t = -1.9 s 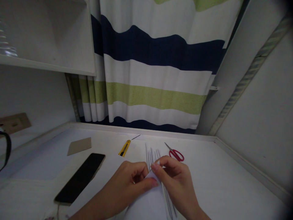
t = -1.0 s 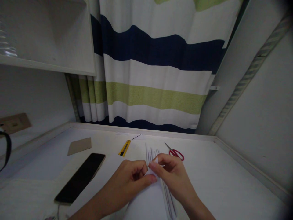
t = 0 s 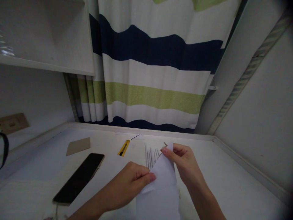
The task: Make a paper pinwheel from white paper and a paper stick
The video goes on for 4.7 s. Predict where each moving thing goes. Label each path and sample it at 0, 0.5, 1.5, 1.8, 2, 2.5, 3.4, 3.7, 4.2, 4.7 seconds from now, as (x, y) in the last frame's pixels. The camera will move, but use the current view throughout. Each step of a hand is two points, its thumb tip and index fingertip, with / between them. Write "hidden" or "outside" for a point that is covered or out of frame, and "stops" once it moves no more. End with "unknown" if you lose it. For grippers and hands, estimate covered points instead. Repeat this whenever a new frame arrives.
white paper piece: (159, 186) (163, 185) (159, 185) (158, 184) (153, 183) (152, 187) (165, 184) (193, 167) (175, 190) (150, 142)
red-handled scissors: (165, 144) (165, 144) (165, 144) (165, 144) (165, 144) (165, 144) (165, 144) (165, 144) (170, 148) (172, 150)
left hand: (157, 175)/(140, 188) (156, 177)/(146, 194) (152, 174)/(140, 189) (151, 173)/(139, 188) (150, 168)/(141, 182) (151, 164)/(144, 179) (157, 170)/(152, 186) (159, 176)/(156, 193) (170, 183)/(169, 190) (140, 139)/(146, 142)
right hand: (163, 148)/(163, 155) (171, 140)/(168, 147) (163, 149)/(161, 151) (163, 147)/(162, 150) (154, 153)/(153, 157) (153, 155)/(151, 156) (170, 148)/(172, 153) (206, 134)/(205, 139) (165, 152)/(163, 151) (170, 152)/(171, 150)

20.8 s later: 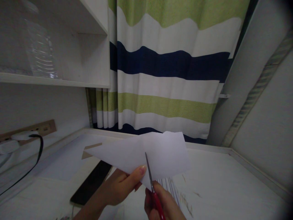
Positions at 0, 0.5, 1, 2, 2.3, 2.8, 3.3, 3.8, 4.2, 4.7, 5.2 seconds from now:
white paper piece: (144, 155) (142, 156) (141, 155) (143, 157) (143, 157) (141, 157) (138, 158) (139, 158) (138, 159) (137, 161) (138, 163)
left hand: (145, 166)/(133, 188) (148, 171)/(149, 179) (148, 170)/(146, 183) (148, 171)/(142, 188) (150, 171)/(144, 186) (141, 163)/(137, 178) (143, 157)/(140, 167) (142, 158)/(144, 163) (143, 158)/(145, 165) (144, 160)/(146, 166) (146, 160)/(148, 164)

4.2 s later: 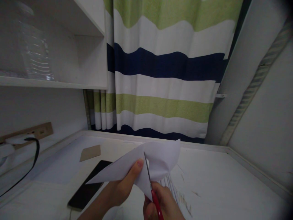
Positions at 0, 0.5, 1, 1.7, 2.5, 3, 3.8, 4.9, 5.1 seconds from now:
white paper piece: (136, 160) (135, 162) (135, 164) (135, 166) (134, 166) (135, 167) hidden (138, 155) (137, 155)
red-handled scissors: (152, 188) (152, 188) (153, 188) (154, 187) (155, 187) (156, 186) (164, 171) stops
left hand: (141, 159)/(143, 166) (142, 161)/(144, 167) (144, 161)/(146, 165) (145, 165)/(148, 167) (146, 165)/(149, 169) (150, 165)/(153, 187) unknown
right hand: (143, 208)/(139, 201) outside/(137, 187) (142, 210)/(140, 200) (143, 214)/(140, 185) (140, 216)/(139, 190) (147, 211)/(140, 188) (155, 166)/(156, 177) (150, 174)/(156, 173) (150, 172)/(157, 175)

